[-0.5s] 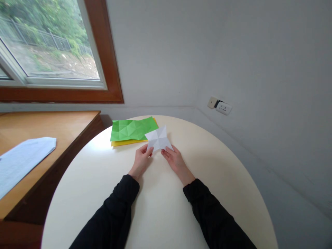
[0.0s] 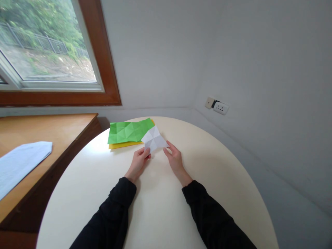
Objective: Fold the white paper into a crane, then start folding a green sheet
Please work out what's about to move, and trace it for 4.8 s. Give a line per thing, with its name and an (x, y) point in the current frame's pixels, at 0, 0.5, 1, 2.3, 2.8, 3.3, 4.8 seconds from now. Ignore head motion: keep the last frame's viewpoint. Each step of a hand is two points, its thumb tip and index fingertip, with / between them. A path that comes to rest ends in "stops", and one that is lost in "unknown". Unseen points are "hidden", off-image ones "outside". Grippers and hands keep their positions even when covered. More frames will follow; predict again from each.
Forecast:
white origami paper: (155, 140) (156, 142) (154, 141) (150, 145) (149, 144) (150, 144) (147, 139)
right hand: (163, 148)/(165, 141) (162, 150)/(163, 143) (164, 152)/(166, 140) (159, 155)/(155, 143) (152, 158)/(151, 145) (157, 153)/(152, 146) (156, 156)/(150, 154)

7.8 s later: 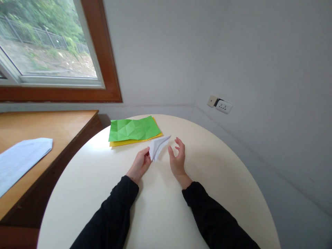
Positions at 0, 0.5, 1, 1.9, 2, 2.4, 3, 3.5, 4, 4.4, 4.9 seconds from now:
white origami paper: (157, 147) (159, 152) (156, 149) (153, 147) (154, 149) (152, 156) (153, 155) (158, 152) (157, 150) stops
right hand: (169, 148)/(175, 138) (166, 149)/(167, 145) (159, 153)/(155, 149) (157, 156)/(153, 151) (161, 154)/(158, 147) (158, 155)/(156, 144) (157, 157)/(155, 144) (164, 149)/(161, 141) (164, 149)/(164, 140) (164, 151)/(159, 145) (166, 150)/(163, 141)

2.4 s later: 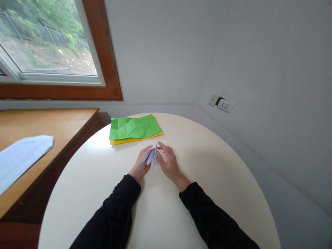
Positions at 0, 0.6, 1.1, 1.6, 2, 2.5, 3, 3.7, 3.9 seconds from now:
white origami paper: (153, 155) (153, 153) (159, 151) (158, 148) (156, 148) (157, 148) (155, 149) (156, 152) (156, 151)
left hand: (156, 149)/(155, 150) (152, 145)/(154, 148) (152, 141)/(161, 143) (157, 145)/(158, 144) (155, 144)/(158, 145) (155, 145)/(158, 144) (155, 144)/(158, 145) (159, 149)/(158, 143) (159, 149)/(159, 142)
right hand: (158, 154)/(157, 142) (158, 156)/(156, 142) (165, 148)/(162, 140) (164, 148)/(165, 139) (165, 149)/(160, 144) (167, 149)/(164, 139) (163, 151)/(157, 144) (160, 151)/(159, 142) (161, 150)/(160, 143)

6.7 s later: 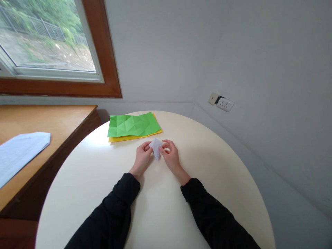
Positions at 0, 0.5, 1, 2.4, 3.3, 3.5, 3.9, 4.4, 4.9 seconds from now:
white origami paper: (156, 147) (156, 145) (158, 148) (158, 147) (157, 147) (158, 147) (160, 147) (156, 143) (153, 141)
left hand: (158, 146)/(156, 143) (158, 146)/(156, 146) (158, 146)/(158, 145) (157, 145)/(159, 145) (158, 146)/(156, 147) (158, 145)/(159, 146) (160, 147)/(158, 149) (155, 144)/(154, 146) (151, 142)/(151, 144)
right hand: (160, 147)/(162, 142) (155, 151)/(158, 145) (159, 147)/(160, 147) (161, 146)/(161, 145) (159, 147)/(160, 148) (162, 145)/(162, 147) (164, 144)/(164, 147) (166, 146)/(175, 152) (154, 161)/(164, 158)

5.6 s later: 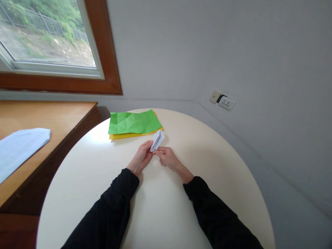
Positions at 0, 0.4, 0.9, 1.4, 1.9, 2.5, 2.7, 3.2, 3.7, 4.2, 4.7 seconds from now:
white origami paper: (157, 140) (158, 140) (158, 141) (159, 140) (159, 140) (161, 141) (162, 141) (162, 144) (163, 144) (165, 141) (166, 141)
left hand: (156, 142)/(154, 144) (157, 142)/(154, 144) (157, 143)/(155, 145) (157, 142)/(155, 144) (156, 142)/(155, 145) (159, 143)/(155, 148) (160, 144)/(158, 148) (163, 147)/(160, 147) (166, 151)/(161, 148) (167, 151)/(164, 151) (166, 150)/(164, 151)
right hand: (152, 151)/(153, 154) (154, 151)/(154, 154) (155, 151)/(155, 155) (155, 151)/(154, 155) (154, 152)/(154, 154) (159, 143)/(159, 151) (160, 142)/(164, 151) (165, 138)/(166, 148) (166, 139)/(165, 148) (168, 139)/(166, 150) (168, 139)/(168, 150)

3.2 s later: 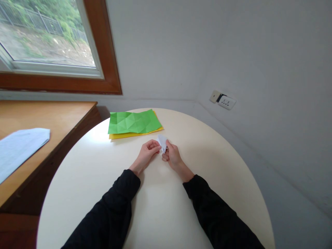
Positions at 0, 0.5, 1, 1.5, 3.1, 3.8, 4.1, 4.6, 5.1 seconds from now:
white origami paper: (162, 143) (163, 143) (165, 140) (166, 140) (167, 139) (159, 146) (160, 148) (159, 146) (155, 144)
left hand: (163, 147)/(160, 147) (166, 150)/(161, 147) (167, 150)/(164, 151) (166, 150)/(164, 150) (162, 149)/(160, 147) (159, 146)/(158, 140) (158, 144)/(158, 142) (159, 143)/(160, 145) (156, 142)/(153, 137)
right hand: (165, 138)/(166, 148) (165, 139)/(165, 148) (168, 139)/(166, 149) (168, 138)/(168, 149) (169, 139)/(170, 149) (162, 142)/(167, 152) (164, 142)/(169, 151) (163, 142)/(171, 149) (164, 143)/(173, 150)

